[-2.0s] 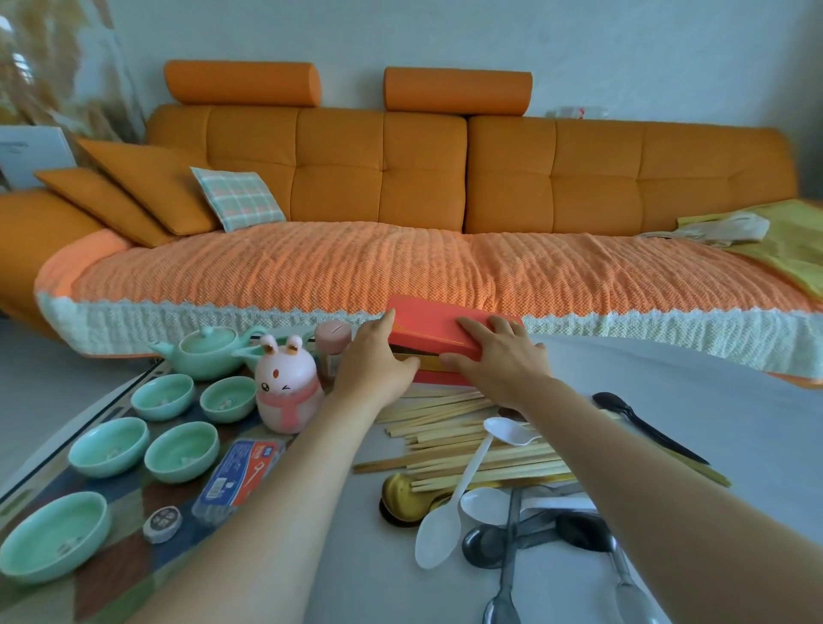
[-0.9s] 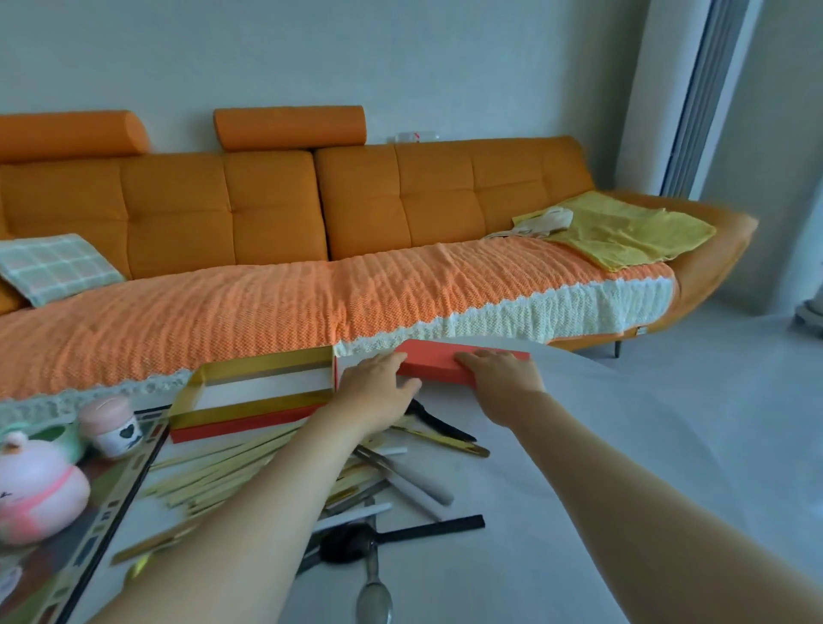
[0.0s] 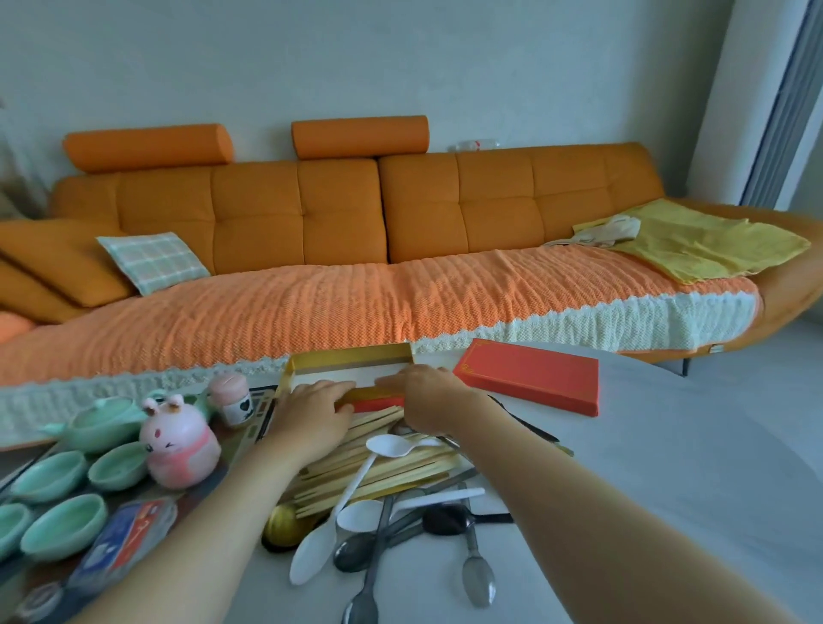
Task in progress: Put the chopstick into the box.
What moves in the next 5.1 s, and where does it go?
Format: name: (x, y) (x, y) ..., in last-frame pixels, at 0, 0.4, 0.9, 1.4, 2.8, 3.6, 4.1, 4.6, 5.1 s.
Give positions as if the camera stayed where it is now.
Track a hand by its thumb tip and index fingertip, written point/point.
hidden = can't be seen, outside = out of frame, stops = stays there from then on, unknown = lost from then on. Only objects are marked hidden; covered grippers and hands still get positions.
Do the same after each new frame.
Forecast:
wooden chopstick: hidden hidden hidden (349, 464) (366, 459) (351, 411) hidden hidden hidden
wooden chopstick: hidden hidden hidden hidden hidden (343, 472) (343, 472) (350, 470) (344, 454)
left hand: (352, 396)/(356, 376) (367, 413)/(376, 398) (336, 441)/(356, 419) (318, 467)/(340, 448) (348, 451)/(358, 443) (311, 414)/(325, 395) (350, 451)/(355, 410) (339, 443)/(350, 440) (330, 440)/(347, 436)
right hand: (413, 402)/(375, 379) (434, 408)/(397, 404) (424, 432)/(392, 413) (389, 448)/(367, 452) (395, 444)/(381, 446) (398, 393)/(380, 396) (412, 401)/(396, 404) (383, 437)/(370, 441) (388, 425)/(369, 434)

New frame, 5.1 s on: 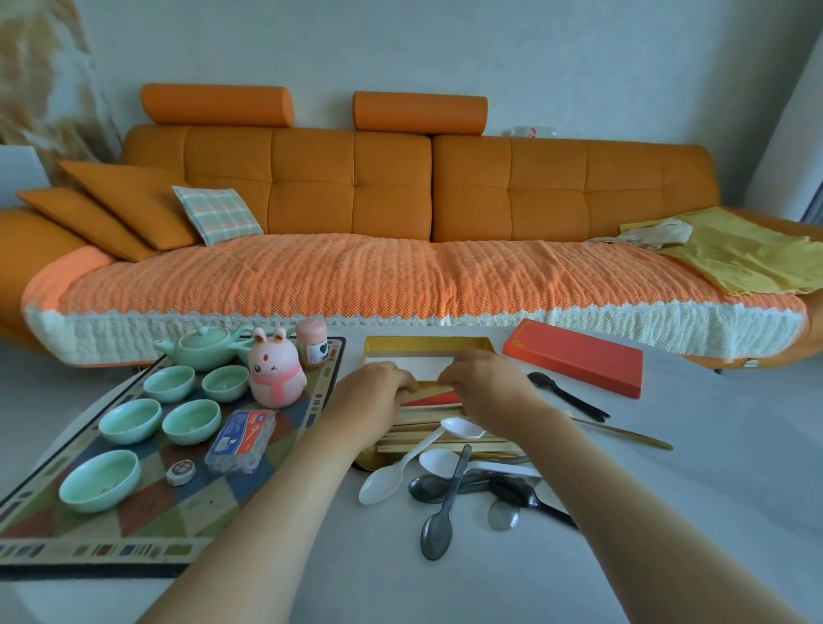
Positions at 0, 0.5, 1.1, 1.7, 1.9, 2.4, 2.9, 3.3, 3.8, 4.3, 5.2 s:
wooden chopstick: (427, 392) (421, 376) hidden hidden hidden hidden hidden hidden hidden hidden hidden
wooden chopstick: hidden hidden hidden (422, 411) (421, 400) (435, 368) hidden hidden hidden hidden hidden
wooden chopstick: hidden hidden hidden hidden hidden hidden hidden (431, 425) (422, 410) (410, 384) hidden
left hand: (407, 383)/(420, 383) (409, 379)/(410, 350) (408, 385)/(417, 358) (399, 403)/(407, 400) (399, 390)/(407, 391) (403, 380)/(409, 351) (411, 388)/(416, 361) (416, 410)/(421, 411) (398, 404)/(404, 402) (354, 352)/(348, 370) (410, 390)/(414, 364)
right hand: (457, 377)/(438, 384) (482, 370)/(452, 368) (461, 377)/(441, 366) (450, 401)/(441, 405) (448, 391)/(439, 395) (478, 363)/(459, 366) (471, 376)/(446, 368) (462, 406)/(447, 407) (445, 405)/(439, 405) (441, 394)/(430, 390) (480, 369)/(462, 370)

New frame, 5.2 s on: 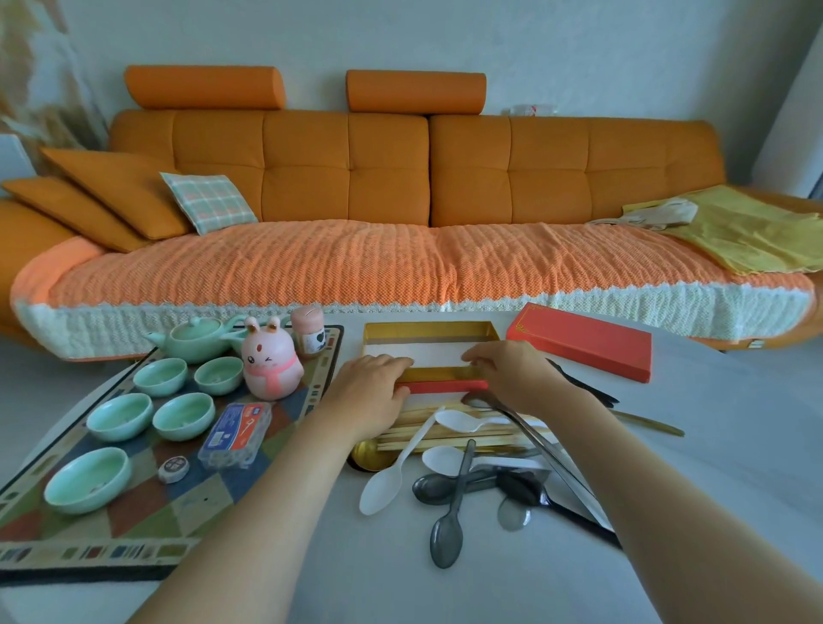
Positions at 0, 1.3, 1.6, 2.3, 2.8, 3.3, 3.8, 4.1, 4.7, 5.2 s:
wooden chopstick: hidden (416, 399) (415, 378) (425, 355) hidden hidden hidden hidden hidden hidden
wooden chopstick: hidden hidden hidden hidden hidden (425, 411) (417, 404) (409, 391) (376, 372) (423, 363)
left hand: (411, 378)/(414, 351) (391, 389)/(393, 392) (381, 375)/(391, 366) (382, 353)/(394, 339) (404, 372)/(411, 343) (399, 407)/(402, 402) (403, 393)/(421, 383) (407, 384)/(413, 381) (325, 355)/(331, 364) (384, 367)/(396, 340)
right hand: (484, 356)/(465, 357) (444, 390)/(436, 398) (449, 367)/(436, 372) (480, 347)/(460, 347) (471, 361)/(452, 362) (446, 400)/(435, 397) (427, 395)/(422, 394) (414, 397)/(412, 387) (423, 391)/(420, 398) (471, 349)/(452, 348)

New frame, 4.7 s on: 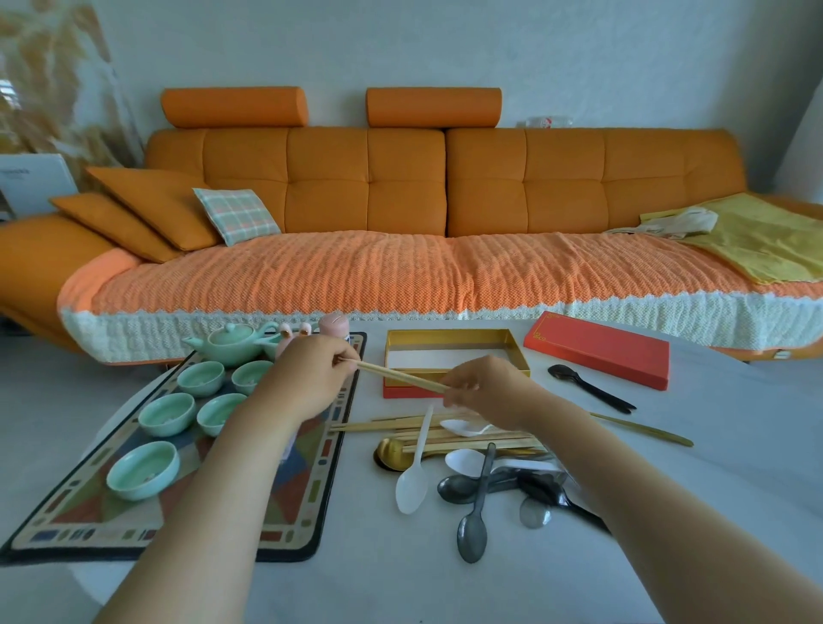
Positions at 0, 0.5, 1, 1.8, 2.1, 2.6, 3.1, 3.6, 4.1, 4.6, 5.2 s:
wooden chopstick: (401, 376) (444, 368) hidden hidden hidden hidden hidden hidden hidden hidden hidden
wooden chopstick: hidden hidden hidden (434, 418) (420, 402) (412, 353) (450, 371) hidden hidden hidden hidden
wooden chopstick: hidden hidden hidden hidden hidden hidden hidden hidden (426, 417) (419, 393) (445, 356)
left hand: (354, 358)/(359, 368) (408, 371)/(418, 346) (423, 387)/(429, 357) (405, 410)/(411, 411) (388, 395)/(396, 393) (350, 355)/(374, 345) (426, 380)/(419, 355) (416, 374)/(419, 376) (401, 408)/(411, 409) (390, 398)/(398, 397) (407, 360)/(419, 350)
right hand: (445, 394)/(442, 401) (490, 355)/(471, 354) (484, 372)/(460, 373) (454, 399)/(444, 401) (443, 398)/(434, 396) (461, 357)/(441, 355) (502, 362)/(478, 366) (469, 374)/(451, 379) (452, 400)/(446, 411) (460, 374)/(450, 381) (493, 353)/(471, 350)

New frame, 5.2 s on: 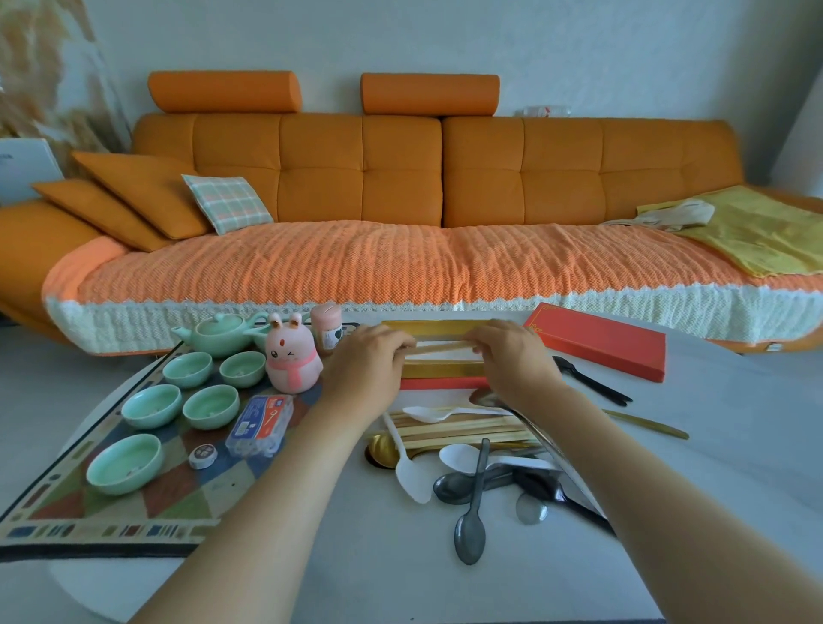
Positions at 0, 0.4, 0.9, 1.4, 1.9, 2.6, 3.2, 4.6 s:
wooden chopstick: hidden hidden hidden (435, 413) (416, 392) (431, 336) (446, 362) hidden
wooden chopstick: hidden hidden hidden hidden hidden (432, 437) (432, 437) (423, 392)
left hand: (401, 350)/(413, 341) (421, 363)/(428, 342) (422, 360)/(431, 355) (410, 407)/(419, 400) (396, 386)/(412, 386) (372, 342)/(384, 329) (420, 372)/(419, 344) (399, 387)/(403, 388)
right hand: (489, 344)/(466, 341) (478, 381)/(468, 351) (474, 357)/(458, 357) (450, 401)/(445, 401) (438, 388)/(435, 391) (487, 330)/(475, 328) (486, 359)/(484, 379) (459, 381)/(445, 386)

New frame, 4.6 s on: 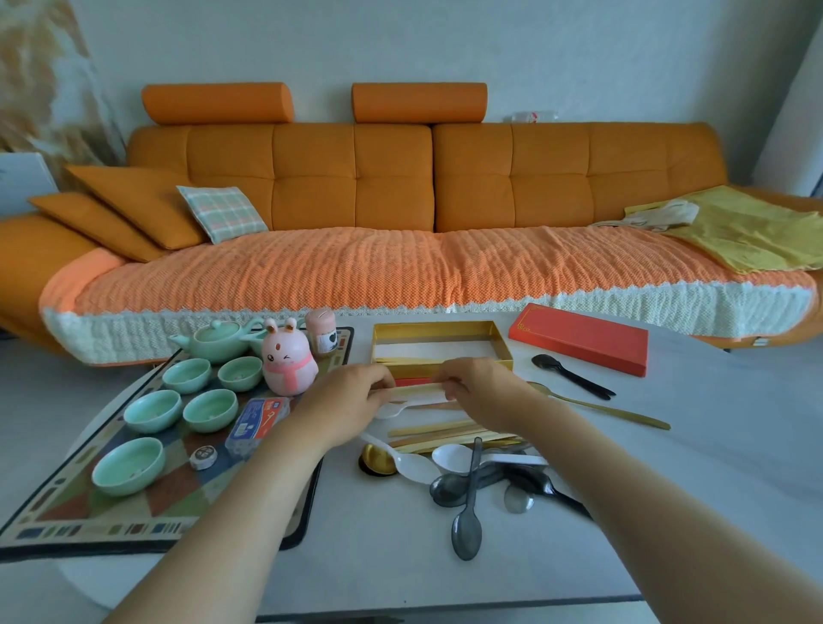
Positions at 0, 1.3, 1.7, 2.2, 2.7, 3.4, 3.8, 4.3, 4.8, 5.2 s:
wooden chopstick: hidden (438, 429) (438, 429) (431, 427) (410, 355) (440, 362) hidden hidden hidden hidden
wooden chopstick: hidden (436, 403) (436, 403) (436, 403) (436, 403) (436, 403) (436, 403) (436, 403) (408, 386) (422, 337)
left hand: (391, 387)/(395, 388) (406, 377)/(418, 350) (427, 410)/(430, 405) (421, 414)/(425, 418) (363, 344)/(366, 345) (415, 374)/(417, 349) (408, 373)/(415, 366) (396, 399)/(402, 387) (389, 377)/(393, 383) (373, 350)/(379, 333)
right hand: (448, 380)/(435, 385) (474, 367)/(455, 358) (459, 416)/(446, 420) (443, 419)/(439, 419) (461, 355)/(441, 356) (479, 360)/(457, 364) (466, 361)/(449, 364) (445, 401)/(434, 398) (428, 385)/(417, 385) (474, 335)/(459, 332)

